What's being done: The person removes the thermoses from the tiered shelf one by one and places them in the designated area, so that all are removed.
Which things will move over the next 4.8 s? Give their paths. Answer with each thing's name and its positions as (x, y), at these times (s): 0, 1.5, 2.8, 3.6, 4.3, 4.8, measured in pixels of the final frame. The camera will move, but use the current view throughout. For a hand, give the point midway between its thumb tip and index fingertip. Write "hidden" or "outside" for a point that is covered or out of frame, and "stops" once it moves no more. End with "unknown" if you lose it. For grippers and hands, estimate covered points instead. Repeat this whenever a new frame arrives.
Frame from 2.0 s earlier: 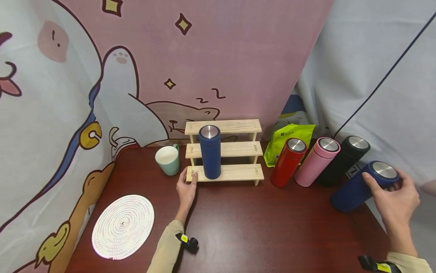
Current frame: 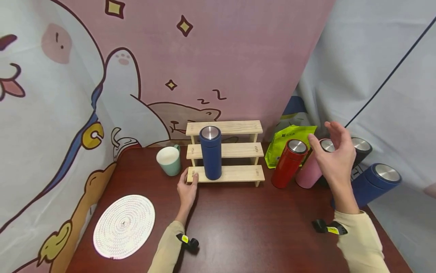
dark blue thermos with silver top: (212, 153) (212, 153) (212, 153) (225, 154) (241, 161) (260, 169)
right hand: (327, 129) (246, 133) (215, 137) (231, 137) (248, 146) (270, 154)

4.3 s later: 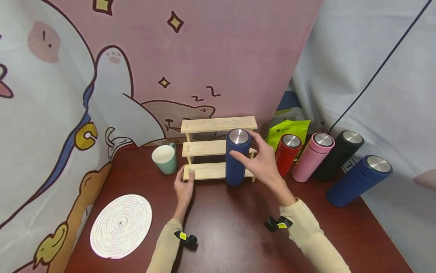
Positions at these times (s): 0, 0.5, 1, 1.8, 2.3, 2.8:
dark blue thermos with silver top: (236, 158) (256, 165) (271, 174) (296, 185) (313, 185) (322, 182)
right hand: (242, 142) (264, 150) (283, 159) (310, 168) (330, 170) (343, 168)

